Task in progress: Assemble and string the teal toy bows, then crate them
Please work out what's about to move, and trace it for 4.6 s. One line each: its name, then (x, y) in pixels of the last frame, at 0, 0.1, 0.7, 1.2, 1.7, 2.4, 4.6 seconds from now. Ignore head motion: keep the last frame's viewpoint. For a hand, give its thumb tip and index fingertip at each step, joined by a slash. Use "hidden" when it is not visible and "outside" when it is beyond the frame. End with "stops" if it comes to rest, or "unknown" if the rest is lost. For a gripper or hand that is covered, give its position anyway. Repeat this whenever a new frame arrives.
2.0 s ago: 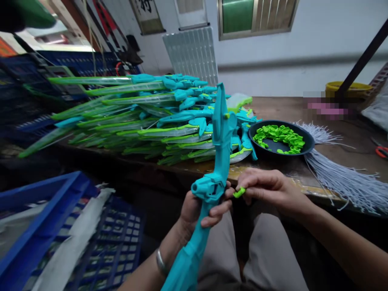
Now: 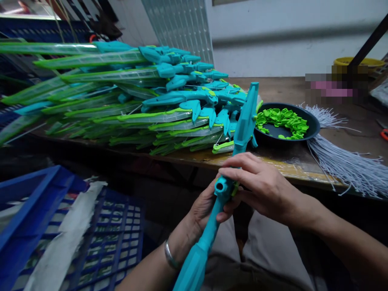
teal and green toy bow: (223, 188) (226, 194) (242, 220) (246, 220) (254, 225) (240, 230) (219, 238)
small green plastic cap: (235, 190) (237, 196) (245, 213) (251, 224) (258, 225) (239, 236) hidden
left hand: (228, 175)/(234, 187) (228, 179)/(233, 192) (247, 216)/(248, 219) (253, 214)/(249, 216) (241, 245)/(243, 223) (227, 237)/(229, 226) (241, 259)/(245, 270)
right hand: (235, 186)/(219, 176) (232, 195)/(220, 189) (248, 232)/(241, 230) (258, 244)/(244, 227) (273, 251)/(260, 235) (326, 165)/(326, 170) (305, 176)/(308, 174)

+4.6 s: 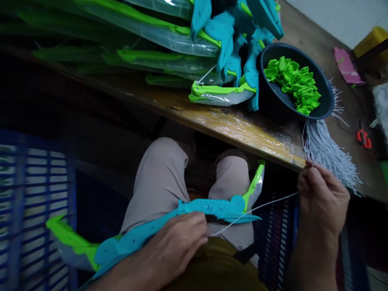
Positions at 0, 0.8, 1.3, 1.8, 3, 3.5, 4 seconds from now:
teal and green toy bow: (181, 212) (181, 223) (182, 225) (181, 226) (185, 223) (203, 221) (182, 267)
small green plastic cap: hidden (176, 233) hidden hidden (183, 229) (204, 230) hidden
white bow string: (258, 208) (255, 207) (254, 208) (253, 209) hidden hidden (129, 215)
left hand: (203, 236)/(205, 244) (197, 222)/(192, 221) (197, 224)/(192, 221) (194, 226)/(191, 221) (126, 209)/(112, 192) (38, 176)/(88, 181) (6, 229)/(114, 218)
right hand: (307, 167)/(308, 164) (276, 166)/(273, 171) stops

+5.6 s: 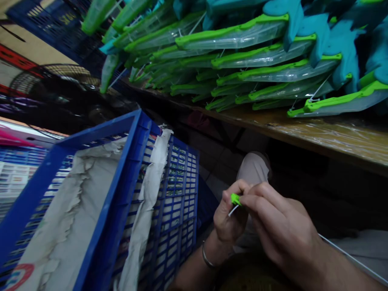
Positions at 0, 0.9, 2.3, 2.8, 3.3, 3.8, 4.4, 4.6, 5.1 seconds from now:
teal and green toy bow: (255, 230) (302, 251) (305, 263) (305, 265) (305, 265) (309, 266) (308, 264) (308, 264) (310, 271)
white bow string: (343, 252) (282, 194) (373, 242) (379, 245) (375, 244) (378, 245) (380, 244) (376, 242) (377, 242)
left hand: (223, 190)/(244, 205) (246, 179)/(254, 179) (261, 191)/(261, 201) (260, 191)/(258, 199) (263, 189)/(259, 198) (263, 194)/(261, 201) (266, 193)/(262, 197) (265, 192)/(261, 199) (264, 190)/(259, 201)
right hand: (253, 212)/(236, 209) (285, 165)/(276, 172) (272, 196)/(263, 201) (267, 191)/(267, 199) (267, 188)/(267, 196) (274, 198)/(268, 199) (269, 192)/(268, 198) (272, 191)/(269, 199) (267, 199)/(261, 195)

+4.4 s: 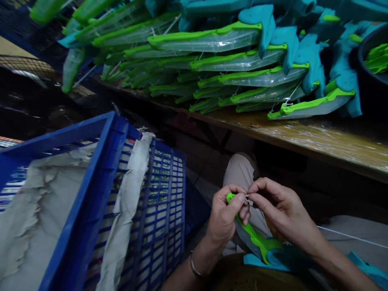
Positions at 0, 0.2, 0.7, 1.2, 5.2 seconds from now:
teal and green toy bow: (286, 261) (286, 261) (288, 267) (286, 270) hidden
blue crate with paper lining: (48, 205) (48, 205) (48, 205) (48, 205) outside
right hand: (251, 194)/(250, 199) (254, 193)/(251, 201) (250, 200)/(244, 197) (253, 196)/(251, 202) outside

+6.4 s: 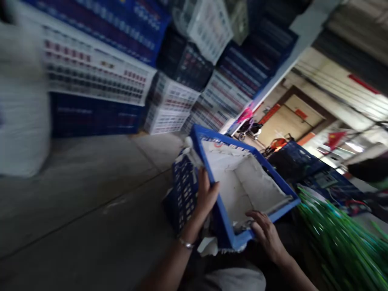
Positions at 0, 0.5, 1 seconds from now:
blue crate with paper lining: (242, 186) (237, 182) (259, 182)
right hand: (254, 223)/(247, 216) (263, 210)/(263, 207) (256, 220)/(266, 203)

